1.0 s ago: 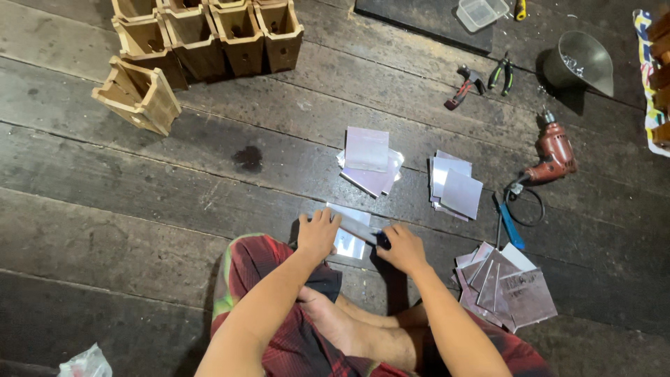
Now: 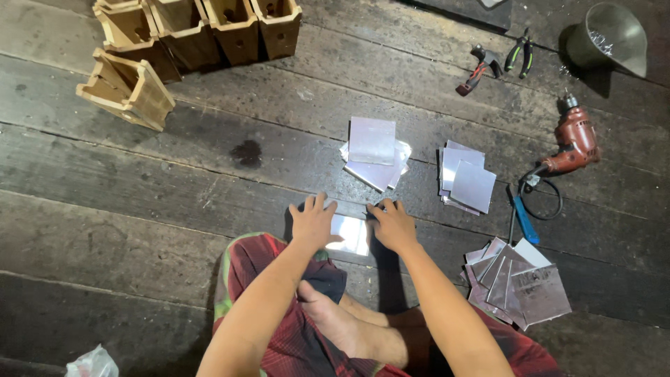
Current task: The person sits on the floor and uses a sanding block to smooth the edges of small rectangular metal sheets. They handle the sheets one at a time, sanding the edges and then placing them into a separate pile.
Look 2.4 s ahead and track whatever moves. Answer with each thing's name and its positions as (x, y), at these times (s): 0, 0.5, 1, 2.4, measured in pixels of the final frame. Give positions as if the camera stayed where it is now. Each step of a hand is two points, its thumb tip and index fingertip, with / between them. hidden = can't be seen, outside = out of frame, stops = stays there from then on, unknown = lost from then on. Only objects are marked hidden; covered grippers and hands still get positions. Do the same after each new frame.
small dark blue hand tool: (379, 206) (377, 206) hidden (368, 215)
left hand: (342, 241)/(334, 205) (329, 205)/(326, 196) (327, 203)/(323, 196) (327, 203)/(321, 193)
right hand: (375, 223)/(369, 210) (378, 223)/(370, 209) (347, 217)/(344, 216) (367, 223)/(372, 204)

